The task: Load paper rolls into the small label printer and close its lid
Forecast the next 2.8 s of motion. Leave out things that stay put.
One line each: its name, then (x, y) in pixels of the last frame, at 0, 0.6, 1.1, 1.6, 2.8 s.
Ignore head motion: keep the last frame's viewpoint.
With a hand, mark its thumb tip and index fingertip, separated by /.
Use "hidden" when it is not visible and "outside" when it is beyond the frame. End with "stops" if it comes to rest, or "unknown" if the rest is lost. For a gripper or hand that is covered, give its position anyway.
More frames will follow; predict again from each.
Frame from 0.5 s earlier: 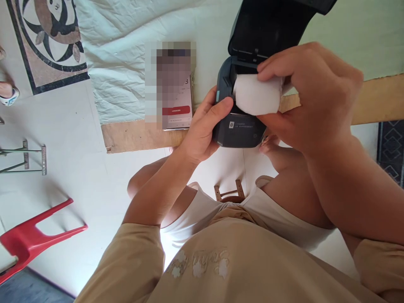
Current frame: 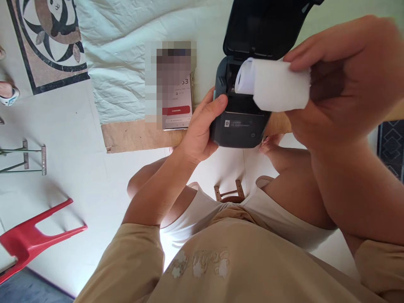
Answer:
white paper roll: (270, 82) (260, 92) (261, 88) (255, 90) (258, 98)
left hand: (225, 95)/(235, 92) (231, 94)/(236, 90) (224, 95)/(234, 94) (225, 93)/(231, 94) (234, 98)/(239, 86)
right hand: (285, 92)/(283, 74) (282, 99)/(280, 90) (278, 96)/(283, 90) (281, 95)/(276, 95) (269, 108)/(270, 88)

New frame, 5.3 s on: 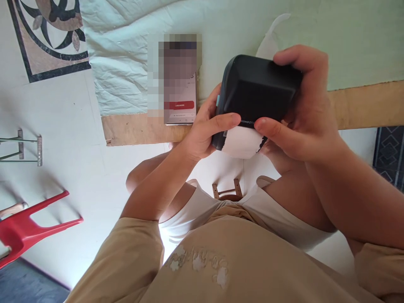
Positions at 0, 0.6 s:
left hand: (241, 112)/(245, 86) (220, 83)/(251, 86)
right hand: (256, 134)/(274, 63) (262, 128)/(279, 66)

